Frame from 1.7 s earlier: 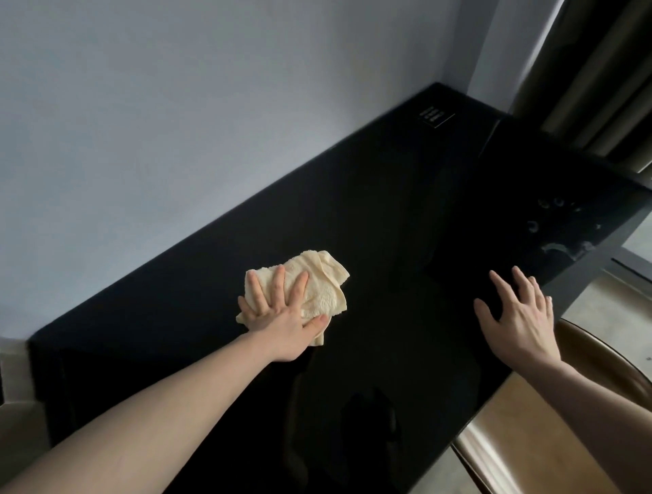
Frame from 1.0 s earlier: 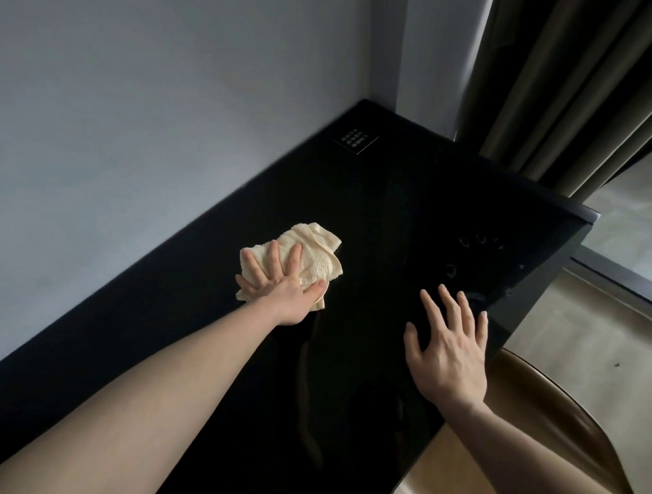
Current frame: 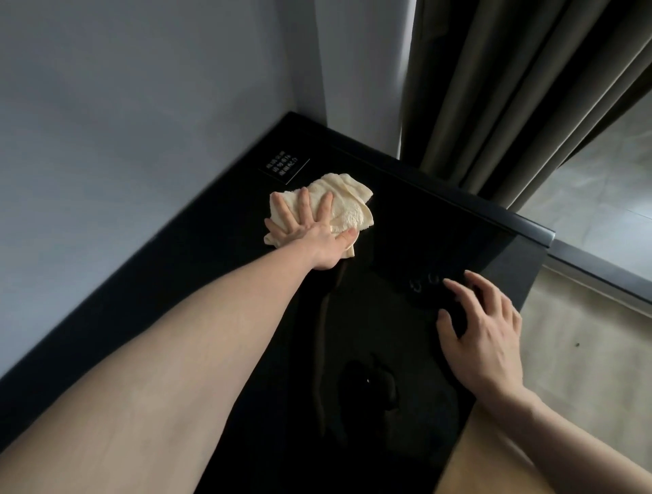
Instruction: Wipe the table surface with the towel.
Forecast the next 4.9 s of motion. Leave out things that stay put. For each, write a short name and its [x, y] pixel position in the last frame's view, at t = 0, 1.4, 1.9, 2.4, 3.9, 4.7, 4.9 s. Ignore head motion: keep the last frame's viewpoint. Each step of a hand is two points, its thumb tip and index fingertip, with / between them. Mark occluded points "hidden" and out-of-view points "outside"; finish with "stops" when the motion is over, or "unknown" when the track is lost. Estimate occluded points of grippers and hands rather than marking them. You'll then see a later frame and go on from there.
cream towel: [322, 212] [495, 238] [485, 226] [500, 262] outside outside outside
left hand: [357, 229]/[328, 194] [509, 203]/[476, 221] [359, 340]/[307, 247] [360, 341]/[308, 245] outside outside outside
right hand: [445, 312]/[450, 283] [514, 267]/[546, 227] [426, 240]/[467, 195] [465, 301]/[475, 254] outside outside outside

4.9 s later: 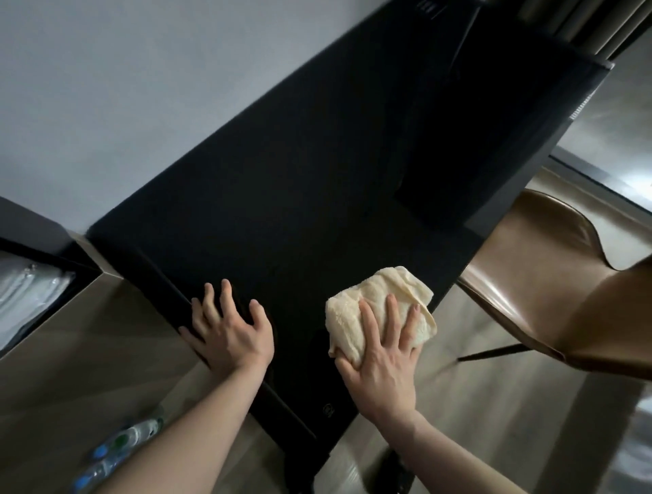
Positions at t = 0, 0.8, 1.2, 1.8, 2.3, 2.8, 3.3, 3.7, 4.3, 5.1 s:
cream towel: [380, 312] [391, 311] [342, 382] [352, 383] [351, 341] [383, 296] [409, 250] [455, 199] [462, 183] [547, 105]
left hand: [251, 303]/[224, 286] [250, 306]/[224, 286] [252, 305]/[226, 286] [252, 306]/[225, 287] [249, 308]/[227, 287] [249, 306]/[228, 286] [244, 309]/[226, 292] [394, 207]/[370, 185] [401, 187]/[380, 169] [466, 131]/[452, 104]
right hand: [335, 354]/[363, 305] [348, 341]/[377, 297] [310, 441]/[326, 377] [309, 437]/[331, 383] [301, 374]/[329, 327] [330, 313]/[363, 279] [360, 268]/[390, 235] [417, 219]/[435, 187] [426, 208]/[445, 177] [515, 117]/[530, 98]

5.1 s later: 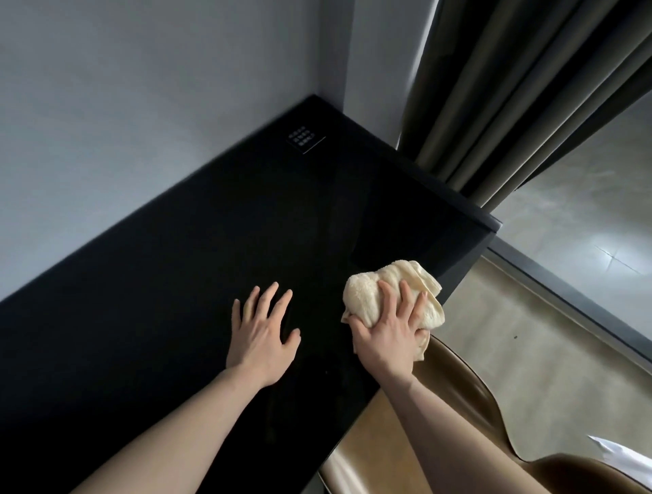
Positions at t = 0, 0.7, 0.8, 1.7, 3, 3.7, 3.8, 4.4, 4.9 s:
cream towel: [394, 301] [466, 224] [468, 221] [425, 181] [383, 253] [315, 339] [309, 356] [206, 442] outside
left hand: [298, 324]/[287, 284] [345, 272]/[333, 242] [344, 273]/[333, 243] [343, 271]/[333, 242] [325, 263]/[326, 246] outside outside outside outside
right hand: [352, 317]/[381, 283] [431, 230]/[457, 210] [431, 226]/[458, 207] [400, 202]/[410, 174] [346, 269]/[370, 239] [272, 369]/[301, 321] [263, 383]/[296, 335] [152, 478]/[198, 416] outside

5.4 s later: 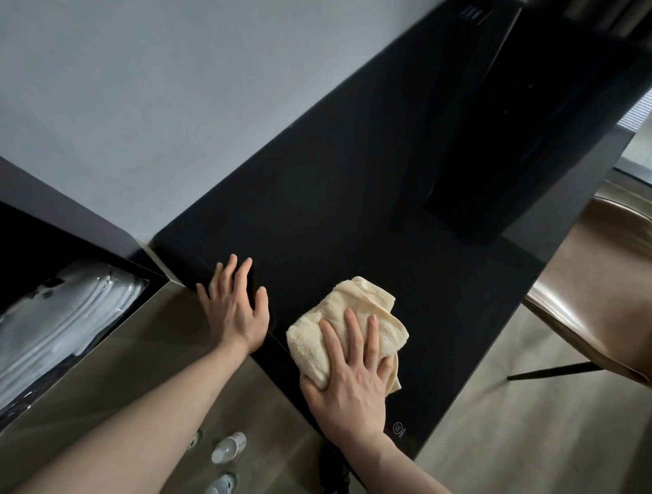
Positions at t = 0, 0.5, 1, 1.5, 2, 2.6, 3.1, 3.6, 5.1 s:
cream towel: [347, 333] [359, 278] [411, 208] [453, 175] [502, 135] [537, 99] [572, 49] [557, 19] [476, 34]
left hand: [259, 289]/[247, 262] [270, 256]/[255, 232] [325, 222]/[317, 194] [388, 195]/[368, 166] [415, 179]/[380, 143] [437, 128]/[412, 111] [458, 77]/[435, 66] [455, 79]/[435, 69] [465, 71]/[441, 63]
right hand: [303, 379]/[322, 326] [313, 311]/[338, 268] [368, 214]/[404, 185] [413, 181]/[444, 151] [468, 145]/[486, 116] [504, 111]/[524, 84] [540, 59]/[562, 34] [526, 30]/[545, 8] [457, 53]/[458, 28]

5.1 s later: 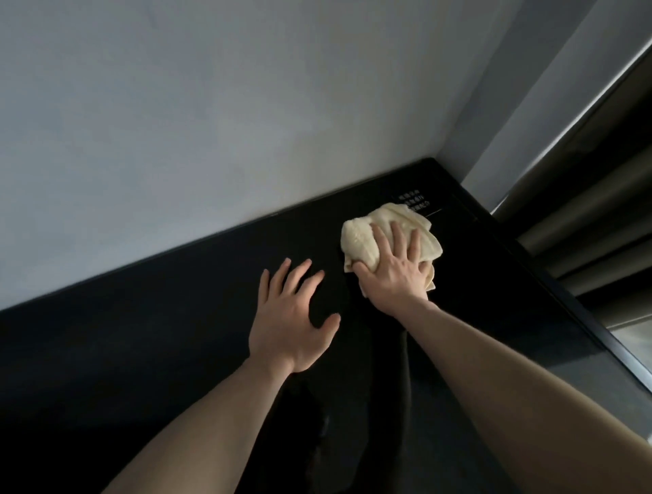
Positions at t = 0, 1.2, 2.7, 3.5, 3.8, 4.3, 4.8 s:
cream towel: [392, 245] [178, 293] outside [140, 381] [201, 341] [316, 272] [406, 225]
left hand: [338, 310]/[325, 271] outside outside outside [38, 439]/[49, 346] [196, 374]/[195, 290] [252, 363]/[263, 260]
right hand: [357, 262]/[375, 225] [135, 323]/[169, 265] outside [69, 389]/[155, 339] [134, 338]/[214, 306] [260, 272]/[317, 246] [363, 226]/[402, 204]

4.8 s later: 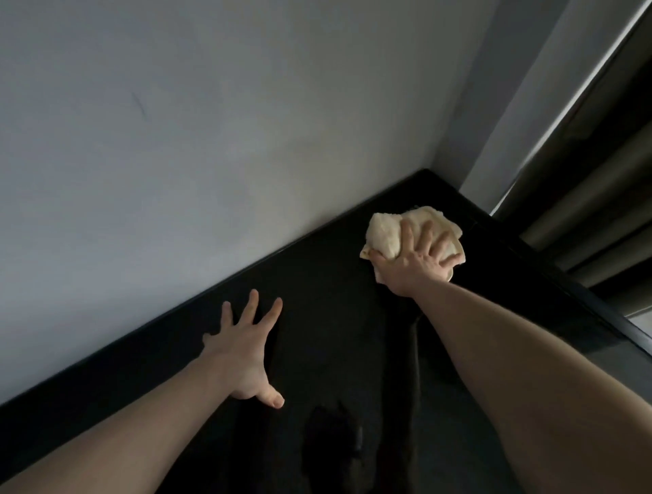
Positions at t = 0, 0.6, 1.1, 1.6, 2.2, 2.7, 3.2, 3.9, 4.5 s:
cream towel: [413, 242] [450, 255] [464, 229] [428, 281] [211, 396] outside outside outside outside
left hand: [281, 404]/[278, 297] [284, 399]/[285, 288] [281, 398]/[285, 287] [286, 401]/[278, 293] outside outside outside outside outside
right hand: [370, 250]/[406, 222] [408, 264]/[441, 235] [421, 233]/[456, 211] [384, 289]/[418, 257] [157, 430]/[197, 361] outside outside outside outside

